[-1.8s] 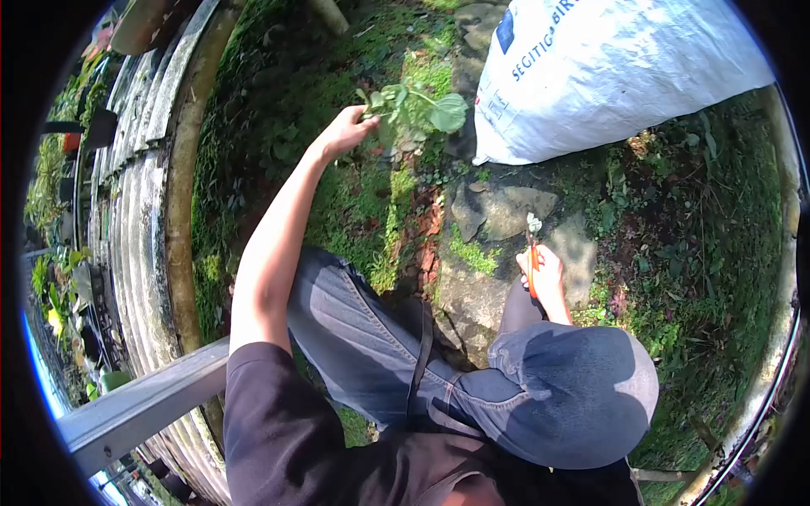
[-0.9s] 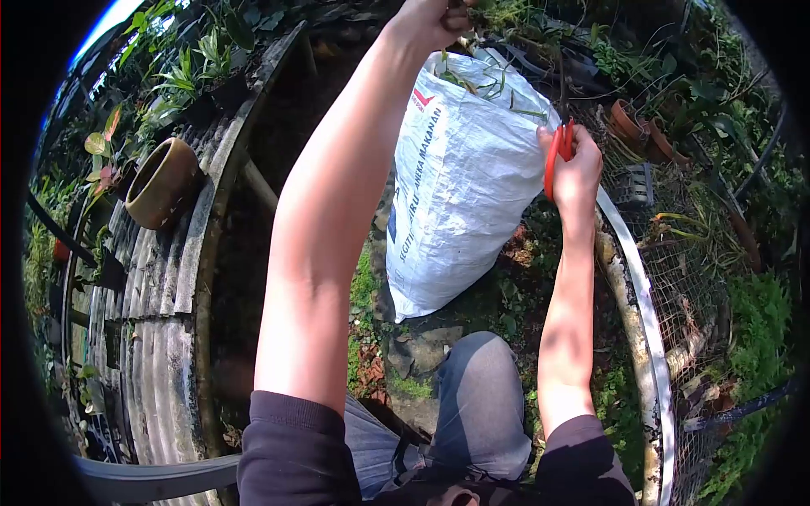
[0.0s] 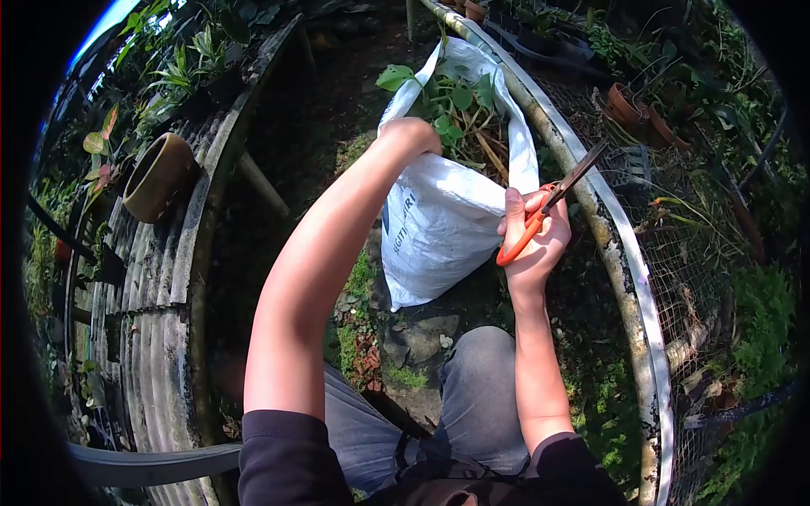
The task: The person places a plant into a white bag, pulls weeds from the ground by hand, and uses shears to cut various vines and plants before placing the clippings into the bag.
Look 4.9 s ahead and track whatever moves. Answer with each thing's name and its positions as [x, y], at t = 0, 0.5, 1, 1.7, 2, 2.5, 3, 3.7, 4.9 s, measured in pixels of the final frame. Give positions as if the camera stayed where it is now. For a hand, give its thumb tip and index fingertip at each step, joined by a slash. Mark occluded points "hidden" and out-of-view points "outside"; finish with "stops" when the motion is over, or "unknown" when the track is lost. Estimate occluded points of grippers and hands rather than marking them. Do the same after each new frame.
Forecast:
orange-handled shears: [543, 211] [537, 209] [552, 216] [573, 199] [538, 165] [520, 143] [549, 183] [392, 258] [383, 336]
leafy green plant: [445, 99] [455, 94] [471, 94] [471, 94] [471, 94] [471, 94] [471, 94] hidden hidden
white woven sack: [449, 196] [445, 197] [449, 196] [452, 189] [415, 227] stops
left hand: [429, 161]/[421, 155] [438, 120]/[434, 120] [494, 145]/[503, 131] [526, 133]/[524, 127] [477, 67]/[473, 70] [496, 56]/[489, 52] [457, 62]/[454, 60] [280, 247]/[275, 237] [333, 385]/[322, 375]
right hand: [509, 194]/[526, 211] [499, 200]/[517, 212] [524, 202]/[531, 215] [549, 200]/[554, 209] [504, 193]/[560, 194] [494, 157]/[542, 158] [515, 206]/[564, 219] [381, 277]/[409, 277] [376, 342]/[394, 347]

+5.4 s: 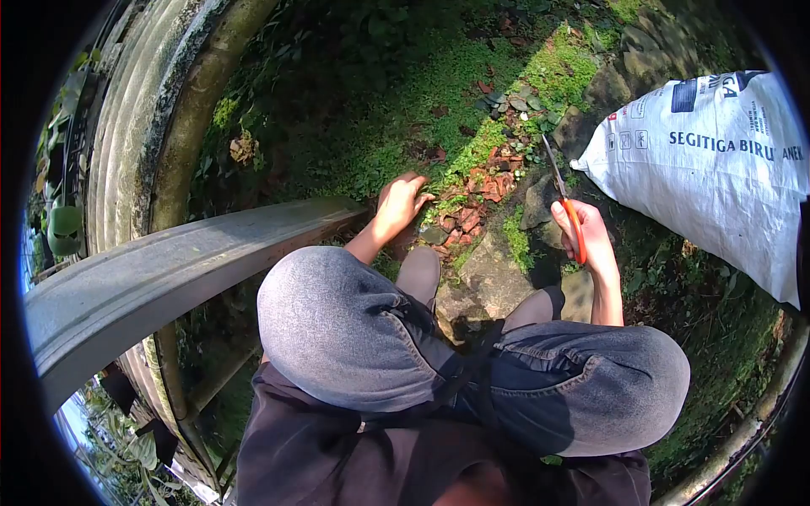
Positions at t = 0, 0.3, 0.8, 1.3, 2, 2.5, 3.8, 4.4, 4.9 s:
handful of small weeds: hidden hidden [407, 165] [406, 150] [432, 138] [445, 136] [440, 133] [443, 145] [429, 140]
left hand: [429, 198]/[427, 177] [425, 179]/[420, 177] [417, 157]/[414, 167] [416, 142]/[414, 154] [443, 132]/[435, 136] [450, 140]/[450, 142] [452, 135]/[441, 134] [448, 148]/[450, 137] [441, 141]/[434, 137]

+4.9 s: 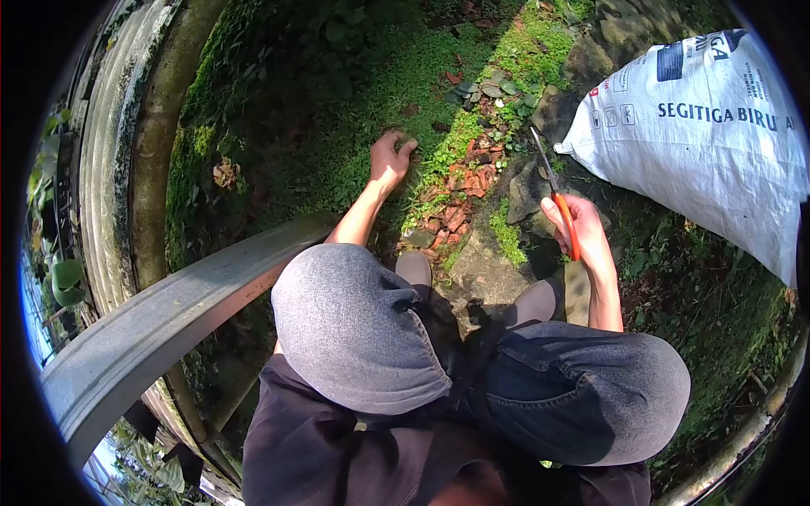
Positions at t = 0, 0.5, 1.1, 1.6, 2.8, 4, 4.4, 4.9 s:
orange-handled shears: [557, 195] [556, 193] [556, 194] [557, 192] [556, 194] [539, 193] stops
handful of small weeds: [401, 143] [409, 141] [435, 149] [399, 135] [385, 151] [397, 197] [403, 203] [388, 183]
left hand: [413, 142]/[407, 138] [422, 143]/[428, 141] [447, 152]/[436, 146] [416, 131]/[413, 136] [402, 146]/[400, 149] [422, 201]/[390, 195] [410, 199]/[397, 204] [391, 173]/[386, 190]
right hand: [543, 198]/[558, 221] [543, 198]/[558, 221] [541, 200]/[556, 222] [542, 198]/[557, 221] [541, 198]/[555, 220] [524, 199]/[542, 219] stops

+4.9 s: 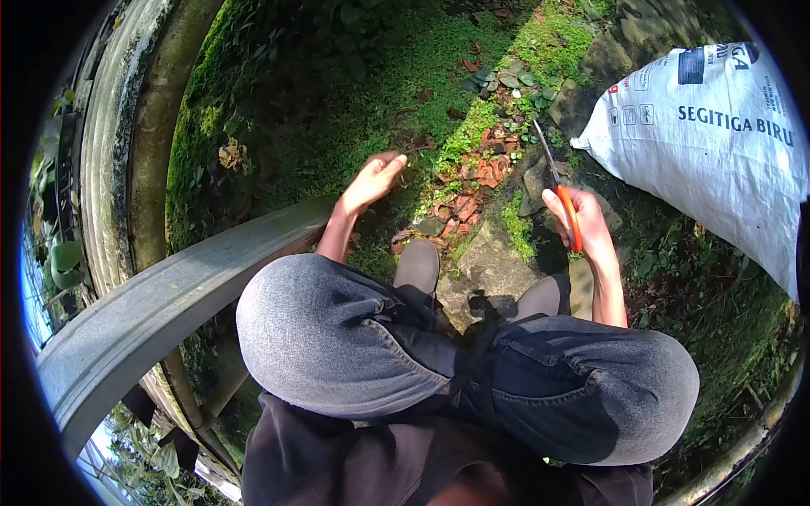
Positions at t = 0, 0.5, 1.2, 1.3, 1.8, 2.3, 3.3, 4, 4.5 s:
handful of small weeds: [400, 168] [399, 162] [396, 159] [399, 161] [410, 165] [414, 165] [387, 152] [409, 166] [402, 149]
left hand: [403, 159]/[398, 175] [405, 168]/[398, 160] [401, 158]/[395, 161] [405, 162]/[395, 162] [417, 166]/[413, 163] [430, 166]/[418, 157] [394, 151]/[393, 147] [424, 169]/[416, 161] [412, 145]/[409, 144]

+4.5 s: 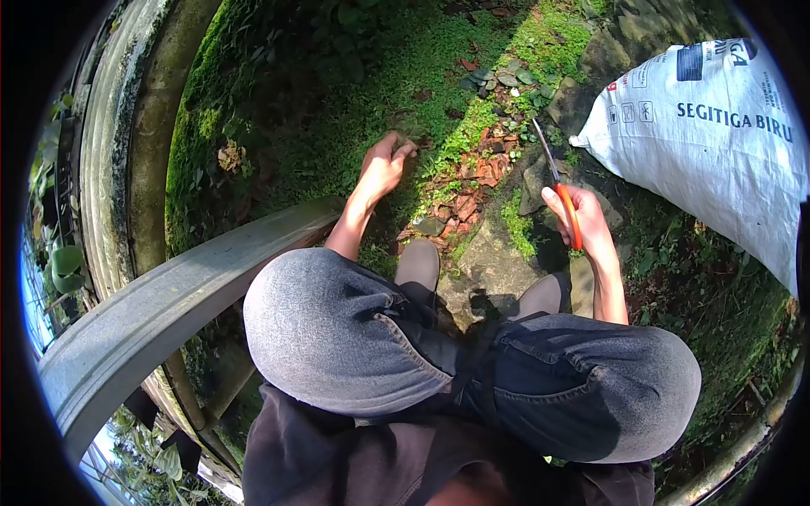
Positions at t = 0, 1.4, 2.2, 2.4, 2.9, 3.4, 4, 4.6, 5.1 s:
handful of small weeds: [401, 149] [413, 130] [396, 118] [413, 113] [394, 117] [397, 152] [362, 148] [385, 156] [356, 139]
left hand: [411, 145]/[408, 144] [434, 130]/[400, 125] [409, 114]/[407, 112] [425, 114]/[408, 107] [410, 113]/[405, 116] [403, 152]/[398, 145] [374, 140]/[367, 140] [391, 152]/[380, 148] [373, 129]/[372, 129]

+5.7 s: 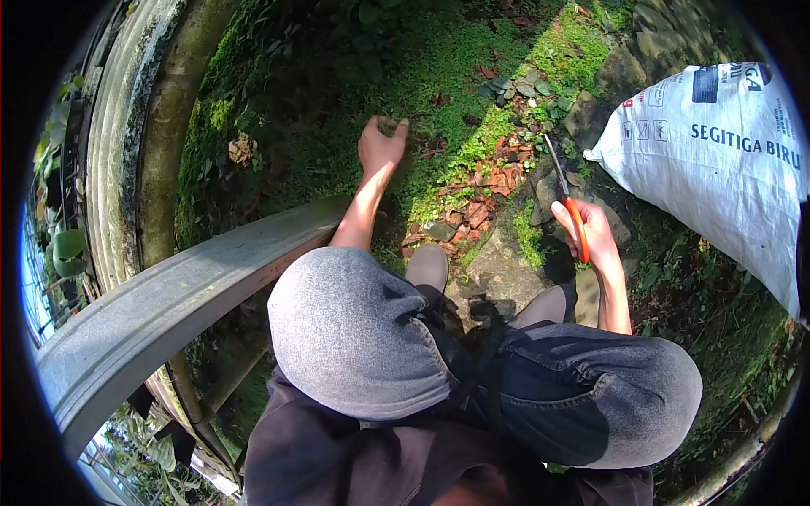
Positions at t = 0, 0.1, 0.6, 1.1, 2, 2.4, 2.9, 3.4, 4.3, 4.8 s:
orange-handled shears: [567, 199] [566, 199] [567, 199] [514, 191] [446, 156] [447, 159] [449, 161] [446, 163] [544, 159] hidden
handful of small weeds: [387, 126] [397, 122] [403, 119] [407, 132] [403, 144] [402, 146] [402, 148] [402, 149] [433, 129] hidden
left hand: [403, 124]/[389, 123] [412, 123]/[396, 118] [414, 119]/[406, 114] [424, 133]/[414, 135] [419, 138]/[413, 146] [421, 140]/[416, 148] [420, 142]/[416, 151] [419, 141]/[414, 150] [450, 134]/[447, 138] unknown
right hand: [554, 204]/[565, 224] [552, 204]/[564, 224] [553, 204]/[565, 226] [521, 176]/[519, 215] [439, 137]/[451, 169] [440, 140]/[450, 173] [442, 141]/[452, 175] [439, 146]/[450, 176] [548, 150]/[550, 194] unknown

